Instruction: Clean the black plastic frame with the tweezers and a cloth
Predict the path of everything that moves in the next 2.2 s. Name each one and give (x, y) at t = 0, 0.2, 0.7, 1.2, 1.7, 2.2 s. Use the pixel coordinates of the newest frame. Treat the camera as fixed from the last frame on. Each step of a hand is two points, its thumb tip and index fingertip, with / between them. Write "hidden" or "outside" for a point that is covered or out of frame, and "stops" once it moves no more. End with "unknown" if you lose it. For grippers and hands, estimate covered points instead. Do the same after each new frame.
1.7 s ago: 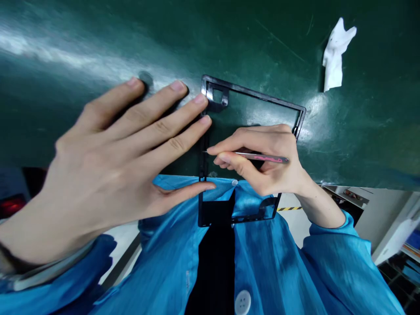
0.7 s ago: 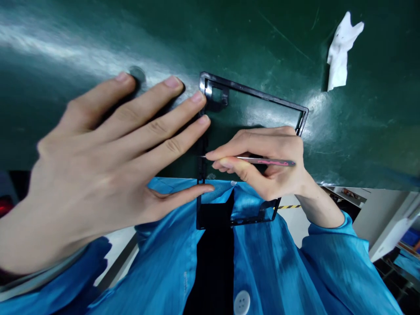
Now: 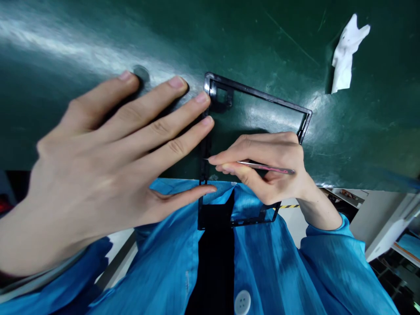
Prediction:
black plastic frame: (249, 156) (250, 155) (256, 152) (261, 160) (260, 151) (259, 150)
metal tweezers with pink markings: (251, 165) (252, 166) (283, 150) (250, 145) (243, 146) (237, 144)
left hand: (201, 183)/(211, 123) (202, 183)/(210, 122) (211, 179)/(220, 113) (224, 185)/(222, 101) (220, 181)/(220, 101) (214, 178)/(220, 102)
right hand: (225, 167)/(210, 165) (225, 168)/(212, 167) (272, 170)/(255, 157) (258, 150)/(232, 142) (233, 146)/(231, 143) (236, 137)/(231, 146)

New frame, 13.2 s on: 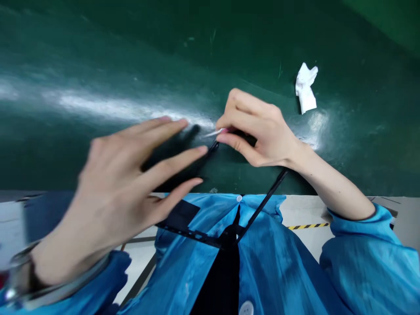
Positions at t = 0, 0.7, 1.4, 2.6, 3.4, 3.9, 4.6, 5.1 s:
black plastic frame: (226, 186) (231, 155) (236, 160) (236, 155) stops
metal tweezers with pink markings: (223, 131) (220, 126) (207, 126) (205, 141) (204, 149) (205, 145) (205, 152) (209, 155)
left hand: (195, 181)/(201, 152) (204, 219)/(202, 189) (209, 219)/(207, 187) (210, 222)/(205, 184) (205, 218)/(205, 185) (207, 219)/(206, 185) (206, 219)/(204, 187) (210, 221)/(207, 186)
right hand: (218, 130)/(218, 129) (213, 118)/(210, 125) (217, 116)/(204, 126) (216, 133)/(215, 144) (213, 138)/(212, 152) (207, 139)/(216, 148) (209, 141)/(215, 155) (215, 143)/(219, 154)

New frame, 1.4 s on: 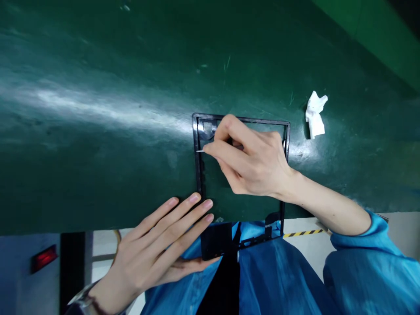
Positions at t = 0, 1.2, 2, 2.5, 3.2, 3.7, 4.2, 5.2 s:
black plastic frame: (241, 181) (243, 177) (243, 176) (243, 176) (244, 175) (244, 174) (241, 168) (242, 167)
metal tweezers with pink markings: (217, 152) (214, 168) (213, 179) (214, 174) (215, 182) (218, 182) (214, 184) (215, 185)
right hand: (227, 143)/(213, 151) (226, 159)/(224, 170) (224, 167)/(221, 180) (218, 168)/(224, 175) (220, 171)/(224, 183) (225, 171)/(227, 179) (222, 176)/(219, 185) (221, 179)/(217, 185)

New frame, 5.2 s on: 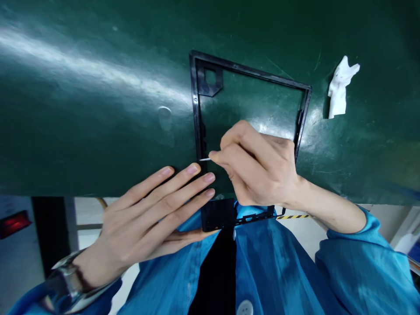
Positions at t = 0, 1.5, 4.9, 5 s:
metal tweezers with pink markings: (218, 158) (216, 161) (343, 178) (334, 189)
right hand: (226, 151)/(219, 159) (222, 156)/(217, 160) (343, 170)/(333, 172) (332, 184)/(324, 183)

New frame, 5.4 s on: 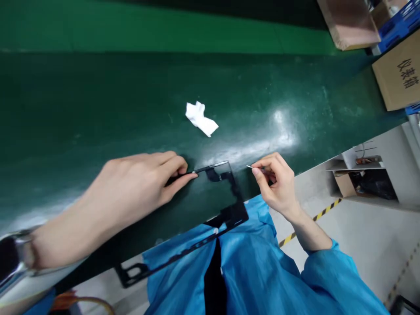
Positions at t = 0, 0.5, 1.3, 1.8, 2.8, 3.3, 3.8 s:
black plastic frame: (184, 220) (191, 212) (202, 187) (195, 181) (192, 178) (193, 178) (196, 180)
metal tweezers with pink markings: (262, 170) (204, 139) (226, 97) (179, 149) (173, 153) stops
left hand: (193, 173)/(177, 175) (168, 173)/(149, 197) (170, 160)/(158, 145) (170, 178)/(168, 142) (167, 174)/(167, 139) (159, 171)/(166, 138) (163, 181)/(165, 140)
right hand: (255, 169)/(254, 170) (207, 134)/(202, 139) (221, 95)/(216, 97) (185, 145)/(176, 148) (178, 146)/(178, 156) (187, 144)/(178, 153) (188, 145)/(181, 154)

